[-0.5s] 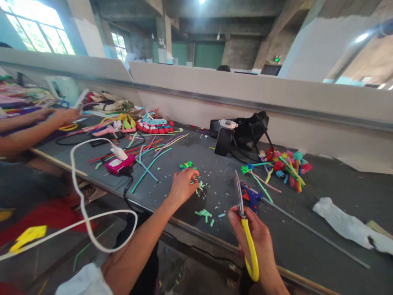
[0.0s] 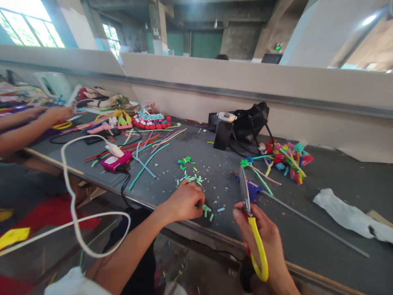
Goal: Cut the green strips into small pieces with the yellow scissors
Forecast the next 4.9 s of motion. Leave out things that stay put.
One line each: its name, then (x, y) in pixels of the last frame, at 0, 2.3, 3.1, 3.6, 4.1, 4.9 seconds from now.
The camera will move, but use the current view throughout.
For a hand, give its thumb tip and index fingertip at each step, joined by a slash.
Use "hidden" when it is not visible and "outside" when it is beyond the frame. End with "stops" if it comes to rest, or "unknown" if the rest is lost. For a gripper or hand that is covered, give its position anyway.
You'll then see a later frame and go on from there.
yellow-handled scissors: (252, 220) (247, 212) (249, 215) (224, 220) (225, 222) (249, 215)
short green strip piece: (202, 207) (222, 192) (227, 201) (208, 179) (209, 178) (220, 192)
left hand: (199, 209)/(200, 209) (221, 196)/(217, 202) (225, 205)/(224, 208) (209, 183)/(208, 185) (210, 183)/(209, 186) (229, 219)/(227, 220)
right hand: (234, 212)/(236, 211) (231, 204)/(232, 198) (232, 207)/(235, 200) (222, 214)/(221, 208) (222, 216)/(220, 214) (232, 208)/(236, 201)

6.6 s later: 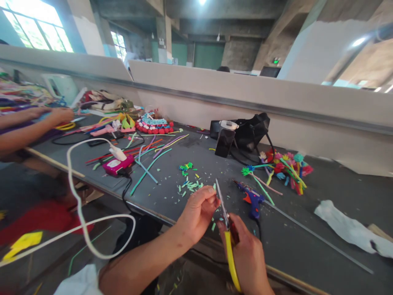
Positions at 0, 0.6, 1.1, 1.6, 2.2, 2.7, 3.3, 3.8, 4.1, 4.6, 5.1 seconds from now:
yellow-handled scissors: (227, 231) (252, 226) (253, 225) (227, 230) (225, 231) (233, 229) (251, 225) (247, 226) (242, 229) (254, 226) (252, 227)
short green strip piece: hidden hidden hidden hidden hidden hidden hidden (214, 212) (217, 191) (236, 226) hidden
left hand: (215, 191)/(210, 200) (236, 228)/(233, 229) (233, 230)/(233, 235) (214, 189)/(211, 195) (213, 190)/(210, 194) (214, 189)/(211, 193) (207, 211)/(209, 213) (210, 215)/(213, 220) (219, 197)/(219, 199) (236, 231)/(236, 235) (231, 232)/(231, 233)
right hand: (224, 224)/(223, 223) (237, 218)/(238, 211) (238, 216)/(238, 211) (223, 223)/(225, 217) (223, 226)/(222, 219) (224, 221)/(225, 224) (236, 218)/(236, 216) (233, 219)/(234, 217) (231, 219)/(232, 215) (241, 217)/(243, 208) (237, 216)/(242, 208)

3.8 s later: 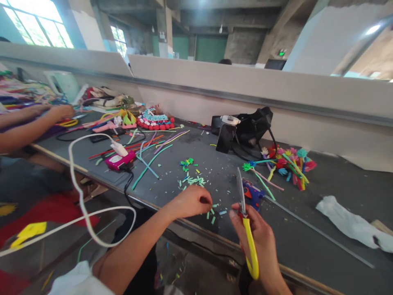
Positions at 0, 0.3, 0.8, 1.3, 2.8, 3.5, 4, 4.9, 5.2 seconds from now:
yellow-handled scissors: (246, 220) (241, 222) (252, 219) (251, 220) (229, 225) (251, 217) (241, 220) (224, 225) (224, 226)
short green strip piece: (214, 206) (216, 185) (235, 220) hidden (213, 182) (216, 185) (218, 187) (211, 179) (212, 179)
left hand: (210, 209)/(212, 213) (218, 191)/(218, 193) (234, 224)/(234, 227) (230, 225)/(230, 225) (216, 189)/(214, 190) (230, 223)/(229, 226) (220, 194)/(218, 198) (212, 183)/(211, 187) (212, 184)/(211, 190)
right hand: (232, 213)/(233, 211) (230, 213)/(232, 209) (240, 210)/(243, 202) (235, 209)/(241, 202) (223, 217)/(222, 217) (236, 209)/(239, 205) unknown

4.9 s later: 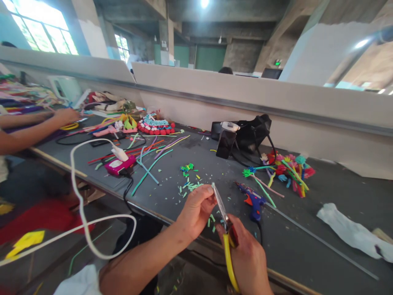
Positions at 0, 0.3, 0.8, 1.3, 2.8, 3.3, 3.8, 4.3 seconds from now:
yellow-handled scissors: (226, 234) (226, 235) (253, 227) (254, 225) (225, 234) (225, 234) (259, 225) (255, 225)
short green strip piece: (213, 186) (214, 186) hidden hidden (212, 186) (213, 187) (236, 223) hidden
left hand: (214, 190)/(213, 194) (215, 191)/(213, 197) (233, 232)/(230, 230) (233, 230)/(230, 235) (214, 191)/(212, 193) (214, 191)/(213, 196) (231, 226)/(230, 227) (233, 228)/(230, 233)
right hand: (222, 225)/(222, 219) (222, 228)/(222, 224) (236, 218)/(238, 212) (237, 217)/(240, 214) (219, 227)/(222, 218) (222, 229)/(221, 223) (239, 216)/(242, 208) (239, 216)/(241, 211)

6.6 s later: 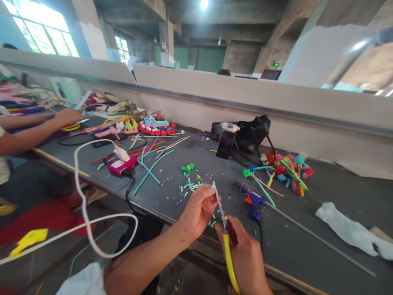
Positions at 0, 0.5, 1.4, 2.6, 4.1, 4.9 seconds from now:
yellow-handled scissors: (226, 233) (249, 223) (245, 231) (226, 229) (245, 223) (247, 228)
short green strip piece: (214, 186) (198, 186) hidden hidden hidden hidden
short green strip piece: hidden hidden (210, 193) (212, 184) (227, 216) (228, 218)
left hand: (214, 191)/(213, 195) (200, 189)/(201, 187) (211, 198)/(209, 200) (214, 189)/(212, 191) (225, 221)/(225, 220) (228, 226)/(226, 226)
right hand: (220, 226)/(221, 230) (235, 216)/(237, 215) (233, 221)/(236, 218) (221, 221)/(222, 213) (231, 215)/(233, 209) (234, 217)/(234, 210)

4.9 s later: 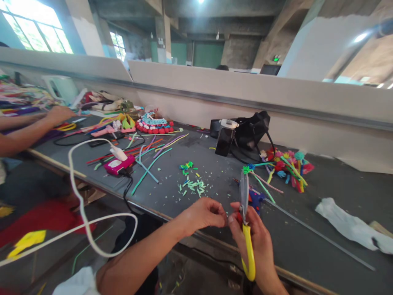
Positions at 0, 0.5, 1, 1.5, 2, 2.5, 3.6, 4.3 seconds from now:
yellow-handled scissors: (246, 226) (226, 229) (225, 228) (224, 229) (250, 222) (250, 223) (225, 230) (225, 230)
short green strip piece: (227, 216) (210, 183) (211, 183) (211, 184) (220, 202) (229, 222) (210, 185) (209, 185)
left hand: (227, 225)/(225, 225) (211, 187)/(209, 191) (212, 188)/(209, 191) (212, 189)/(209, 192) (227, 217)/(225, 220) (229, 222)/(228, 226) (211, 192)/(208, 193) (209, 192)/(208, 194)
right hand: (233, 216)/(233, 208) (223, 221)/(224, 213) (227, 222)/(225, 213) (230, 227)/(224, 217) (233, 214)/(236, 207) (235, 214)/(237, 206) (224, 224)/(221, 218) (223, 224)/(221, 220)

